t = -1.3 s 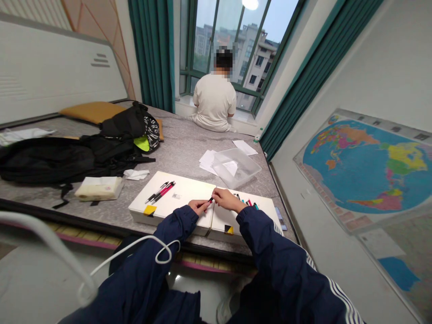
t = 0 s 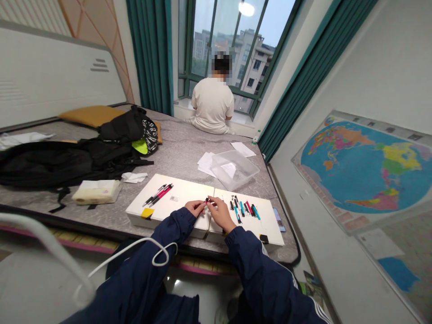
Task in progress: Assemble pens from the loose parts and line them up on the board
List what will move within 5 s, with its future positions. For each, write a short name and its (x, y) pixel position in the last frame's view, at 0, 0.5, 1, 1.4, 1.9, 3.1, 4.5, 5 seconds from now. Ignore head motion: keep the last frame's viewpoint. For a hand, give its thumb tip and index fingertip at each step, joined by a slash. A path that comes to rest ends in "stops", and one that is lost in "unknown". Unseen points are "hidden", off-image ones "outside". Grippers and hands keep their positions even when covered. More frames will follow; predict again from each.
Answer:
red pen with black grip: (207, 203) (203, 213) (201, 211) (196, 203) (170, 188) (169, 190) (168, 199) (168, 199)
teal pen barrel with black grip: (238, 215) (238, 215) (238, 215) (238, 215) (238, 215) (238, 215) (240, 209) (214, 208)
left hand: (207, 204)/(208, 205) (207, 204)/(207, 207) (206, 202)/(206, 205) (200, 195)/(202, 198) (172, 192)/(173, 187) (171, 195)/(165, 197) (208, 206)/(211, 215) (215, 208)/(214, 209)
right hand: (210, 203)/(208, 197) (207, 204)/(206, 195) (208, 208)/(209, 197) (214, 208)/(211, 209) (215, 208)/(212, 210) (214, 209)/(212, 211) (241, 214)/(242, 216) (216, 213)/(216, 212)

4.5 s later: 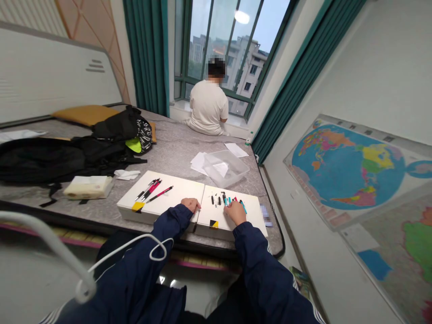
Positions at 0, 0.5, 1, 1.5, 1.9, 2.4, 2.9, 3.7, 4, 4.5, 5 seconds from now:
teal pen barrel with black grip: (228, 204) (203, 203) (196, 198) stops
left hand: (197, 200)/(200, 209) (204, 202)/(203, 203) (197, 194)/(196, 197) stops
right hand: (229, 209)/(230, 210) (204, 207)/(205, 206) (220, 190)/(217, 188) (218, 191)/(216, 192) (233, 196)/(231, 193) (236, 214)/(235, 212) (240, 214)/(237, 212) stops

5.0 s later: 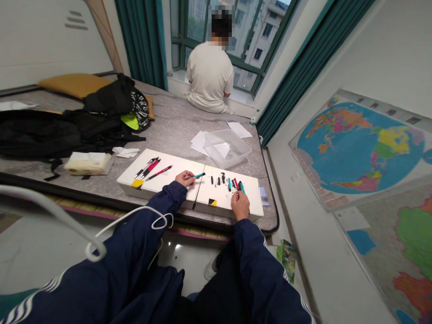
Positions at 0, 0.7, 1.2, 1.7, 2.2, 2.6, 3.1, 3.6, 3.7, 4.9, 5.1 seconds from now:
left hand: (197, 178)/(193, 176) (195, 175)/(194, 173) (197, 177)/(194, 175) (197, 177)/(192, 176) (196, 177)/(190, 168) (197, 178)/(192, 172) stops
right hand: (237, 194)/(235, 194) (238, 194)/(236, 192) (241, 190)/(240, 188) (244, 190)/(243, 187) (250, 193)/(248, 190) (249, 193)/(248, 190) (247, 192)/(247, 191) (248, 191)/(249, 190) (248, 189)/(249, 188) (244, 186)/(243, 184) (243, 186)/(243, 186)

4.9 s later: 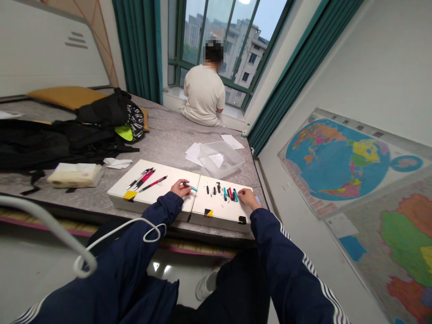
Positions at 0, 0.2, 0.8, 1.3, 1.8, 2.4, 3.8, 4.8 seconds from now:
right hand: (239, 195)/(238, 193) (238, 195)/(238, 196) (242, 195)/(241, 193) (231, 191)/(230, 190) (230, 193)/(227, 191) (229, 194)/(227, 192) (226, 190)/(224, 188) (203, 199)/(201, 197)

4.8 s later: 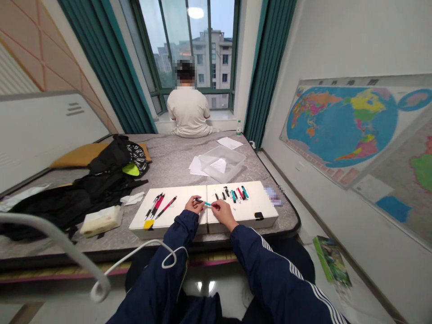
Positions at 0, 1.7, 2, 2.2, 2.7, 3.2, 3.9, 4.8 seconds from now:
right hand: (214, 208)/(211, 207) (251, 195)/(251, 193) (253, 200)/(253, 195) (253, 200)/(253, 195) (216, 188)/(215, 189) (211, 189)/(210, 190) (223, 186)/(223, 186) unknown

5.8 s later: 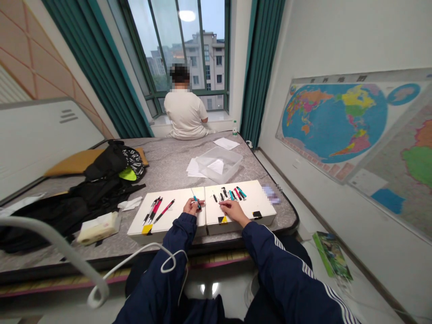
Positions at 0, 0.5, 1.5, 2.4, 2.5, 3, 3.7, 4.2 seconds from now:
thin pen refill: (192, 193) (188, 196) stops
left hand: (198, 201)/(198, 201) (198, 201)/(193, 202) (194, 198)/(195, 199) (192, 198)/(195, 198) (192, 198)/(195, 198) (189, 197)/(192, 198) (189, 197)/(192, 199) (193, 198)/(194, 198)
right hand: (221, 207)/(219, 205) (216, 209)/(215, 207) (226, 204)/(227, 203) (220, 202)/(221, 202) (221, 202)/(221, 202) (207, 207)/(206, 206) (206, 209)/(206, 208) (209, 204)/(209, 204)

